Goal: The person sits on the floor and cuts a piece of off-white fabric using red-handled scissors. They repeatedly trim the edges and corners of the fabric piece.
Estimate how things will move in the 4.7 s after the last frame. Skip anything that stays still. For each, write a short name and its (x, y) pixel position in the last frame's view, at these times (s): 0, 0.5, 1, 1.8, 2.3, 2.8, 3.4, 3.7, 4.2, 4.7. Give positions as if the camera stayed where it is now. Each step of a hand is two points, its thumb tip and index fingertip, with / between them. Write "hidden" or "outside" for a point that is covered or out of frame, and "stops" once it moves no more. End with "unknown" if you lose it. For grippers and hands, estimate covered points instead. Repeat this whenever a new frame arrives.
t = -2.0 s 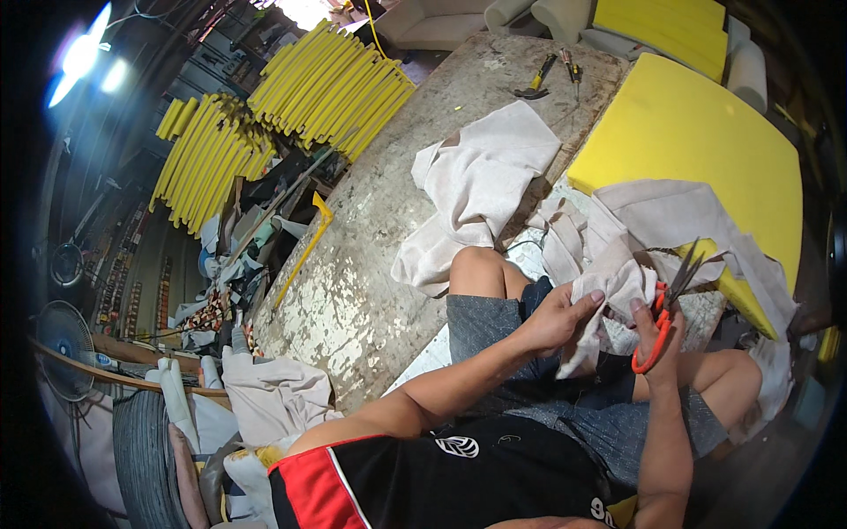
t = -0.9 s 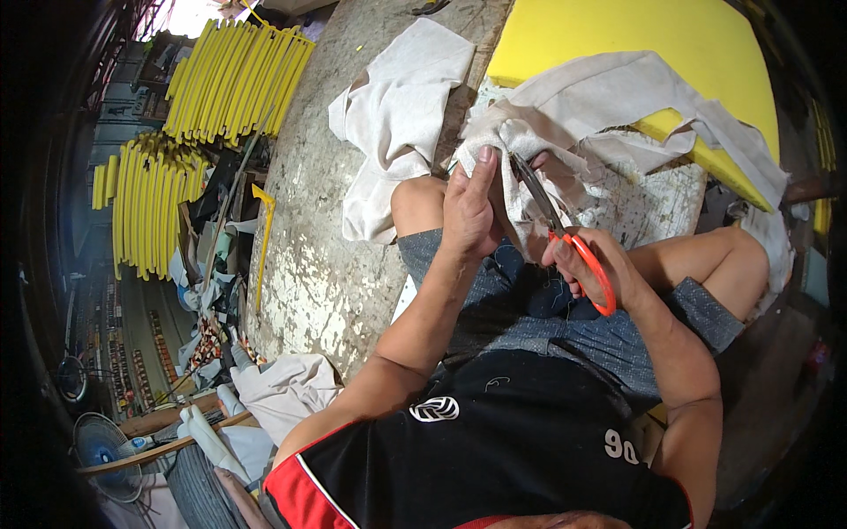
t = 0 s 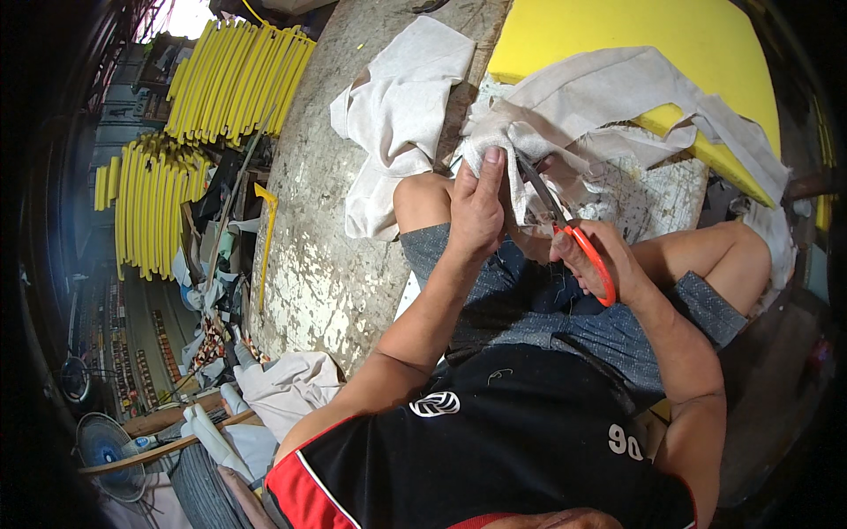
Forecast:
red-handled scissors: (565, 227) (603, 186) (619, 187) (563, 237) (564, 234) (563, 232) (597, 193) (620, 182) (646, 171) (635, 170)
long off-white fabric piece: (540, 122) (548, 149) (557, 162) (535, 126) (535, 127) (536, 129) (532, 131) (553, 158) (560, 159) (555, 149)
left hand: (493, 147)/(514, 130) (529, 175)/(553, 180) (552, 194)/(566, 200) (486, 150)/(501, 150) (484, 152)/(499, 150) (487, 154)/(503, 151) (486, 159)/(508, 165) (550, 193)/(570, 202) (546, 193)/(559, 203) (543, 184)/(562, 179)
right hand: (557, 241)/(562, 259) (582, 193)/(577, 191) (587, 203)/(601, 195) (554, 247)/(555, 260) (554, 241)/(560, 267) (549, 243)/(571, 263) (576, 200)/(576, 217) (587, 197)/(581, 191) (609, 184)/(615, 186) (599, 183)/(607, 177)

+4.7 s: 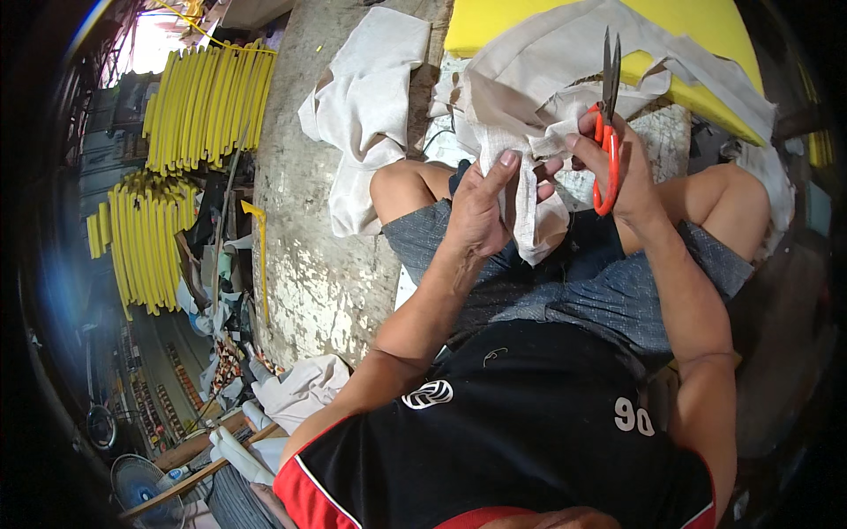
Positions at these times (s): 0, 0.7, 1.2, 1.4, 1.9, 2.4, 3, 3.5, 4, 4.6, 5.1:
red-handled scissors: (606, 122) (544, 194) (544, 193) (544, 192) (544, 189) (588, 136) (610, 126) (617, 126) (599, 131) (542, 193) (542, 192)
long off-white fabric piece: (516, 114) (485, 90) (487, 89) (487, 90) (485, 91) (516, 125) (529, 129) (527, 127) (514, 107) (487, 89) (486, 89)
left hand: (508, 151)/(529, 143) (460, 134)/(460, 109) (463, 136)/(464, 112) (464, 137)/(466, 114) (462, 134)/(469, 118) (521, 174)/(541, 172) (518, 178)/(543, 180) (521, 153)/(538, 161) (497, 142)/(517, 133) (453, 126)/(460, 106) (450, 123)/(457, 103)
right hand: (569, 142)/(578, 134) (532, 202)/(546, 232) (532, 204)/(547, 230) (532, 203)/(548, 230) (533, 204)/(549, 202) (559, 151)/(556, 150) (576, 151)/(578, 137) (577, 144)/(582, 134) (566, 148)/(576, 145) (534, 207)/(542, 222) (533, 205)/(546, 227)

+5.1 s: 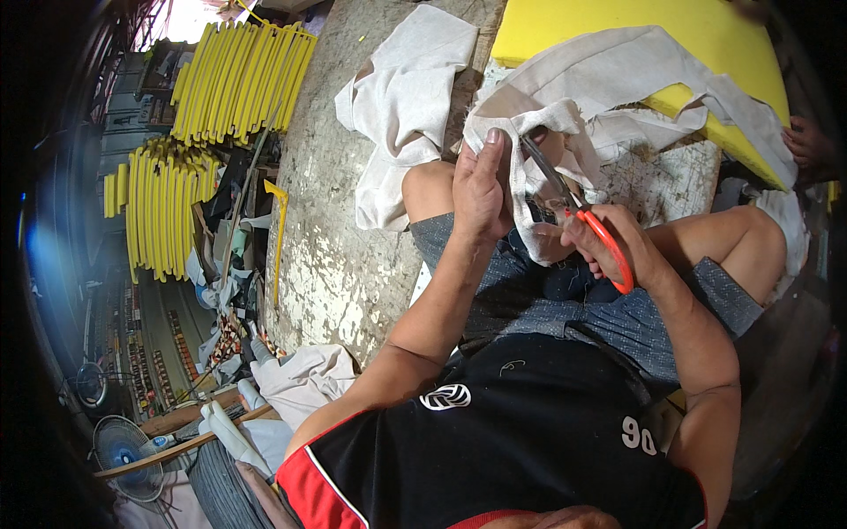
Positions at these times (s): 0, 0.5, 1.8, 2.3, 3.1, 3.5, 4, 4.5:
red-handled scissors: (578, 212) (577, 212) (606, 180) (615, 174) (624, 172) (631, 165) (623, 168) (591, 189)
long off-white fabric piece: (536, 103) (536, 104) (558, 128) (590, 140) (607, 127) (604, 129) (597, 133) (583, 116)
left hand: (498, 133)/(505, 113) (498, 134)/(507, 114) (510, 143)/(518, 132) (564, 184)/(573, 186) (561, 170)/(587, 182) (550, 162)/(559, 188) (558, 163)/(560, 158) (518, 134)/(521, 124)
right hand: (571, 224)/(576, 246) (567, 227)/(577, 246) (594, 191)/(588, 207) (584, 186)/(589, 174) (596, 188)/(605, 172) (599, 184)/(607, 170) (594, 180)/(607, 164) (573, 210)/(576, 206)

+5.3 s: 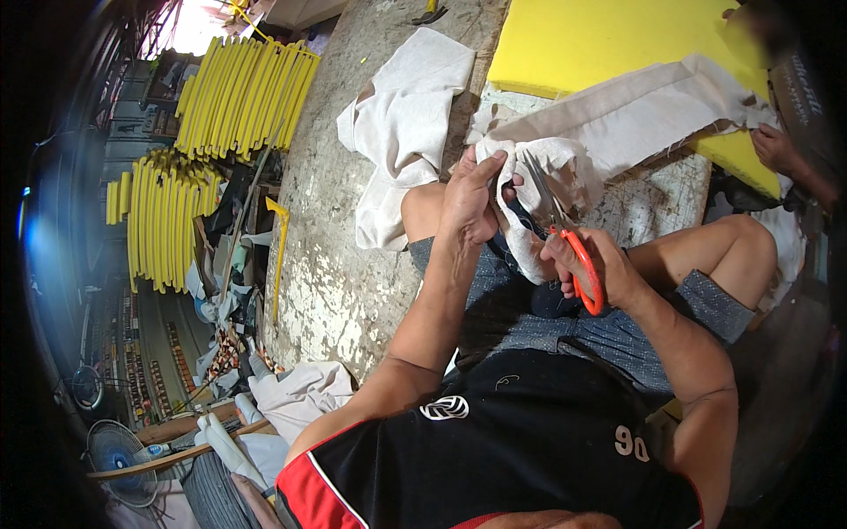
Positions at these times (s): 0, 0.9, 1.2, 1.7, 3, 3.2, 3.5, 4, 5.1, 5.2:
red-handled scissors: (565, 231) (560, 231) (563, 230) (565, 226) (648, 167) (623, 182) (641, 171) (619, 181) (588, 263) (596, 279)
long off-white fabric piece: (562, 143) (558, 142) (558, 142) (558, 142) (583, 163) (583, 160) (586, 159) (583, 154) (600, 154) (611, 158)
left hand: (500, 153)/(503, 145) (497, 157)/(506, 139) (496, 156)/(507, 140) (500, 158)/(511, 139) (552, 185)/(569, 191) (558, 181)/(577, 201) (552, 173)/(566, 189) (545, 159)/(560, 169) (562, 155)/(570, 165) (568, 158)/(573, 172)
right hand: (556, 238)/(552, 264) (552, 236)/(553, 264) (555, 232)/(554, 265) (556, 231)/(557, 261) (613, 185)/(617, 181) (597, 199)/(604, 187) (607, 182)/(612, 181) (593, 191)/(598, 182) (572, 266)/(571, 283) (582, 282)/(581, 303)

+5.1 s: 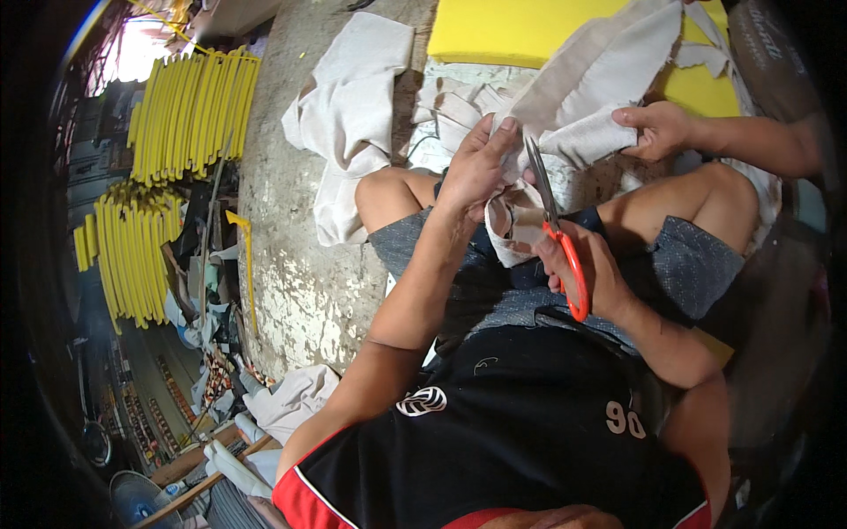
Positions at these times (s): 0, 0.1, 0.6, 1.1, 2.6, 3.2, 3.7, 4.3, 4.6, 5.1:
red-handled scissors: (555, 230) (565, 245) (578, 238) stops
long off-white fabric piece: (553, 112) (566, 115) (575, 120) (575, 119) (579, 123) stops
left hand: (512, 118)/(522, 128) (519, 121)/(526, 135) (531, 130)/(537, 147) (534, 130)/(542, 148) (533, 144)/(542, 152) (537, 147)/(545, 157) (534, 148)/(542, 153) (529, 151)/(538, 153) stops
right hand: (537, 236)/(540, 253) (551, 251)/(554, 272) (571, 241)/(564, 266) (575, 239)/(569, 267) (579, 238)/(570, 271) (576, 238)/(578, 265) (578, 237)/(570, 269) stops

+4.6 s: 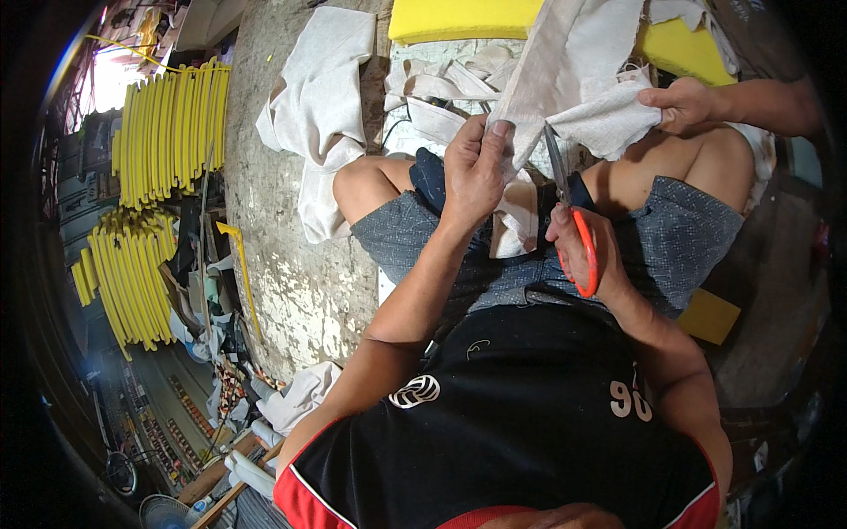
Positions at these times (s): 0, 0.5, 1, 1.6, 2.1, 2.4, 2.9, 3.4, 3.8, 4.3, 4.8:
left hand: (500, 124)/(511, 125) (494, 127)/(506, 127) (497, 128)/(508, 127) (492, 127)/(503, 128) (495, 127)/(505, 128) (490, 129)/(500, 128) (485, 132)/(496, 131) (488, 134)/(498, 133) (482, 132)/(494, 131) stops

